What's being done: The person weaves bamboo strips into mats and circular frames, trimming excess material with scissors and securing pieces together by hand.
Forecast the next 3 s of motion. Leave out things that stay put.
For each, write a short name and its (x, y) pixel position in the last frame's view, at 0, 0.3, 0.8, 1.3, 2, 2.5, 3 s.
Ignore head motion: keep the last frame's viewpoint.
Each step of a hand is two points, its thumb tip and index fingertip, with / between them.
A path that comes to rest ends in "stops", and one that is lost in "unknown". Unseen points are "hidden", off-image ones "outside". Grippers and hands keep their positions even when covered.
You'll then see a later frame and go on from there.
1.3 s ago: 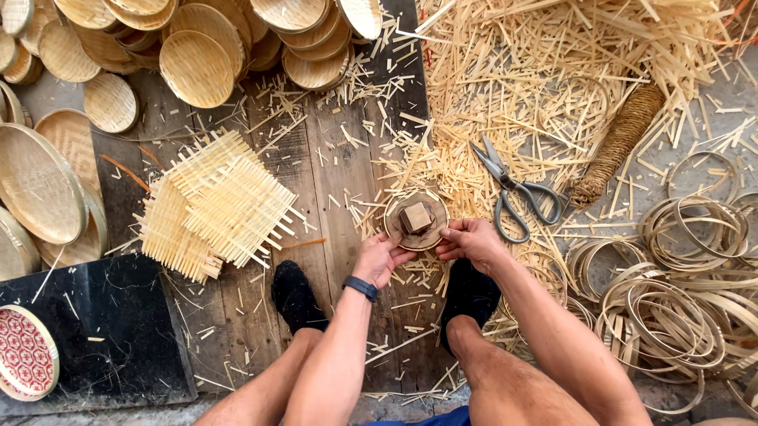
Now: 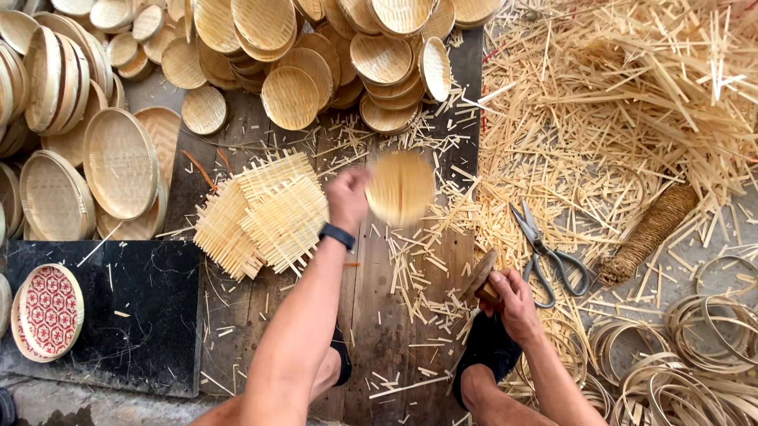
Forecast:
small round woven bamboo tray: (399, 187) (403, 6) (403, 6) hidden hidden hidden hidden
round wooden mold with block handle: (480, 277) (473, 277) (447, 260) (444, 252) hidden hidden hidden
square woven bamboo mat: (288, 221) (288, 221) (288, 221) (285, 190) (446, 253) (445, 256) (445, 248)
left hand: (368, 173)/(372, 172) (396, 199)/(408, 195) (390, 253)/(387, 242) (290, 230)/(289, 209) (418, 255)/(390, 227) (417, 258)/(412, 246) (417, 247)/(392, 225)
right hand: (494, 274)/(489, 281) (486, 274)/(478, 278) (466, 266)/(459, 264) (468, 267)/(465, 265) (489, 253)/(478, 260) (475, 264)/(479, 264) (672, 302)/(679, 303)

